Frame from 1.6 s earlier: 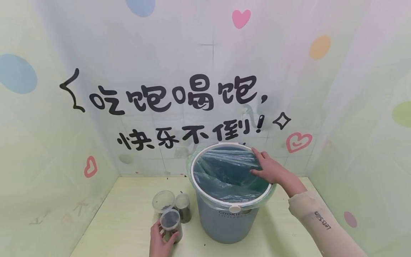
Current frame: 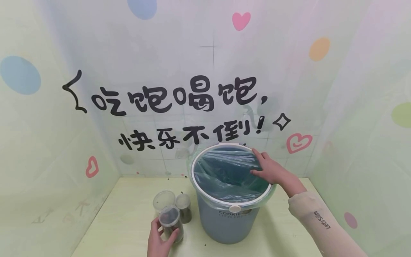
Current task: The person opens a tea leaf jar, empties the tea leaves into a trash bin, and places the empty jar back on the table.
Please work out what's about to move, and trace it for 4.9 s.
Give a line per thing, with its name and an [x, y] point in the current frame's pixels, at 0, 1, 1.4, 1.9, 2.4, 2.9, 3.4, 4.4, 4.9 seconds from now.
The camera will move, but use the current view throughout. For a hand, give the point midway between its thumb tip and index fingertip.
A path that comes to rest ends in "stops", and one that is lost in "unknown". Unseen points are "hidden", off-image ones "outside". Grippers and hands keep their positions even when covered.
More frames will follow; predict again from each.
clear tea leaf jar: [171, 226] [169, 219] [169, 208] [172, 187] [179, 167] [190, 156] [203, 152] [212, 152] [209, 153]
clear plastic jar lid: [169, 216] [166, 206] [167, 194] [173, 172] [183, 153] [196, 144] [210, 142] [220, 143] [218, 145]
left hand: [166, 222] [163, 211] [163, 200] [168, 181] [176, 164] [187, 155] [199, 150] [207, 152] [206, 153]
right hand: [246, 160] [246, 160] [246, 160] [245, 160] [245, 161] [244, 161] [233, 139] [209, 140] [208, 144]

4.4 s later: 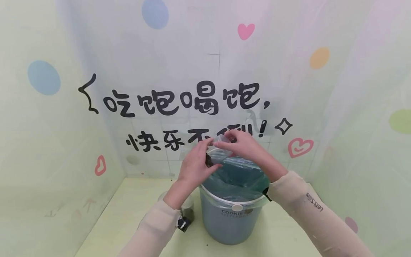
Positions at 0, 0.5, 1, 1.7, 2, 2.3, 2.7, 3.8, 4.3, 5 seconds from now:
clear tea leaf jar: [216, 152] [214, 153] [215, 156] [215, 157] [215, 158] [214, 159] [214, 159] [217, 160] stops
clear plastic jar lid: [224, 143] [222, 146] [224, 149] [224, 149] [224, 151] [223, 151] [223, 151] [226, 155] stops
left hand: [211, 152] [211, 153] [211, 155] [211, 157] [210, 157] [210, 158] [209, 159] [210, 160] stops
right hand: [214, 141] [213, 145] [214, 145] [214, 145] [216, 145] [215, 149] [215, 148] [216, 149] [216, 150] [217, 154]

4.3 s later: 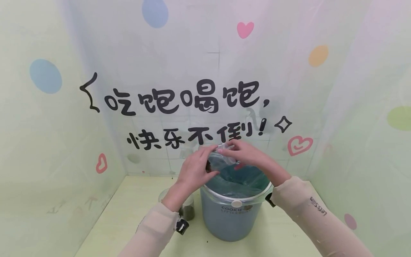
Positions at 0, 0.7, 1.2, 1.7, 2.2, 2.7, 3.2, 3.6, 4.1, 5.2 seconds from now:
clear tea leaf jar: [218, 159] [219, 159] [219, 159] [218, 159] [214, 157] [211, 157] [210, 157] [208, 157] [207, 157] [205, 158]
clear plastic jar lid: [227, 153] [228, 154] [229, 153] [229, 154] [235, 148] [251, 148] [269, 149] [280, 153] [285, 164] [282, 203]
left hand: [212, 159] [212, 159] [213, 160] [213, 160] [207, 158] [205, 158] [203, 158] [202, 158] [200, 158] [197, 159]
right hand: [216, 148] [217, 151] [217, 151] [217, 152] [222, 149] [236, 149] [254, 150] [267, 154] [272, 164] [274, 203]

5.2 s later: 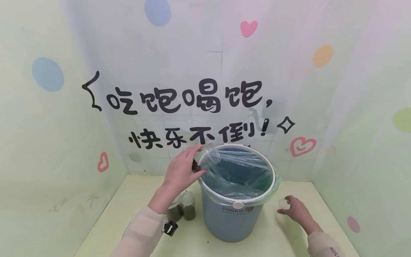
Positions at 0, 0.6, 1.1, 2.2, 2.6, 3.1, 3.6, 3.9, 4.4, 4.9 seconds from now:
clear plastic jar lid: [284, 204] [282, 216] [281, 219] [285, 222] stops
right hand: [276, 204] [275, 216] [274, 217] [263, 160] [260, 166] stops

